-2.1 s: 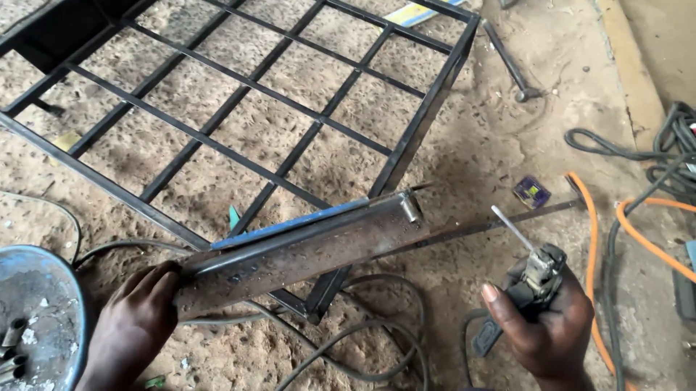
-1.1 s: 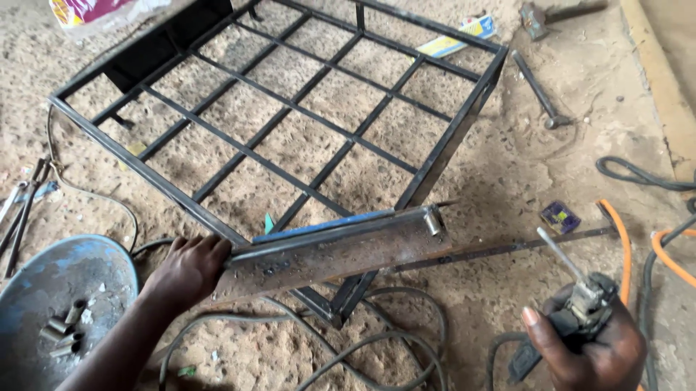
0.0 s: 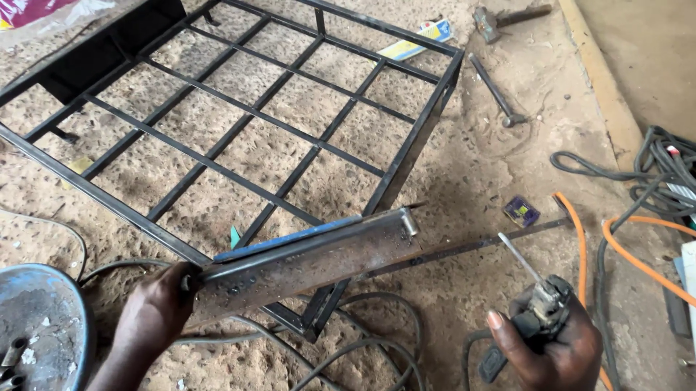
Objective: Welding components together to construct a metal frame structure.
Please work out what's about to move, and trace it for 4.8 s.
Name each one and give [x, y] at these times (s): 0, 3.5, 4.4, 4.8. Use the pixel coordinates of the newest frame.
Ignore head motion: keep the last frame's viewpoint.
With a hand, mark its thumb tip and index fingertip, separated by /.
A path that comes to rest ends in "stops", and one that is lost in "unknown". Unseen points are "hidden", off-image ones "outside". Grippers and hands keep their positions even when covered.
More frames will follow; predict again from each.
welding electrode holder with rod: [543, 308] [319, 225] [265, 275] [247, 287]
short steel pipe piece: [186, 285] [149, 318] stops
left hand: [193, 285]/[194, 276] [161, 334]/[149, 337] [164, 332]/[154, 335] [159, 336]/[147, 336]
right hand: [499, 319]/[520, 315] [339, 244]/[316, 194] [266, 318]/[257, 262] [248, 326]/[237, 265]

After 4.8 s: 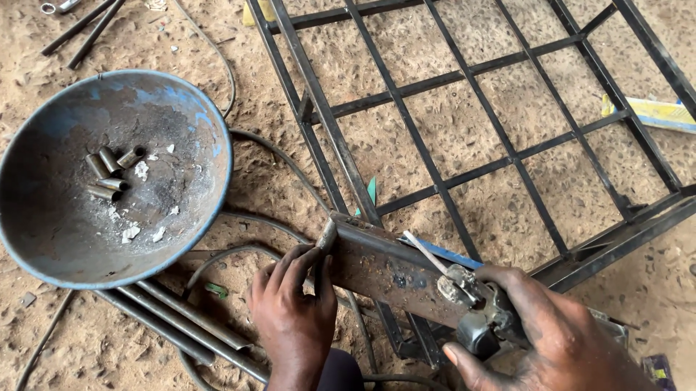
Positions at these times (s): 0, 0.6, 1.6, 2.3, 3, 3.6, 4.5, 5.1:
welding electrode holder with rod: [481, 311] [485, 316] [457, 318] [436, 315] [445, 318] [439, 284] [396, 258] [401, 259]
left hand: [327, 263]/[315, 254] [326, 264]/[316, 256] [327, 267]/[317, 257] [331, 265]/[320, 254] [331, 267]/[324, 257] [334, 265]/[321, 255] [332, 271]/[323, 251] [344, 287]/[324, 254]
right hand: [460, 354]/[475, 275] [459, 359]/[470, 286] [442, 368]/[468, 287] [424, 360]/[448, 280] [440, 373]/[444, 316] [413, 342]/[449, 253] [375, 310]/[405, 238] [373, 307]/[407, 231]

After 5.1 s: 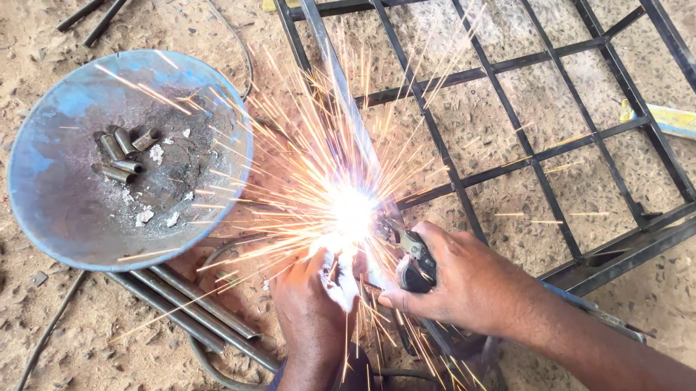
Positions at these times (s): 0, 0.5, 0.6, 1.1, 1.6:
welding electrode holder with rod: [411, 254] [413, 257] [424, 266] [579, 313] outside
short steel pipe piece: hidden hidden hidden [354, 244] [338, 227]
left hand: [353, 281]/[334, 247] [341, 272]/[339, 256] [346, 273]/[336, 257] [351, 267]/[338, 250] [437, 294]/[450, 249]
right hand: [384, 301]/[417, 227] [387, 305]/[405, 221] [392, 305]/[401, 228] [544, 370]/[551, 301] outside

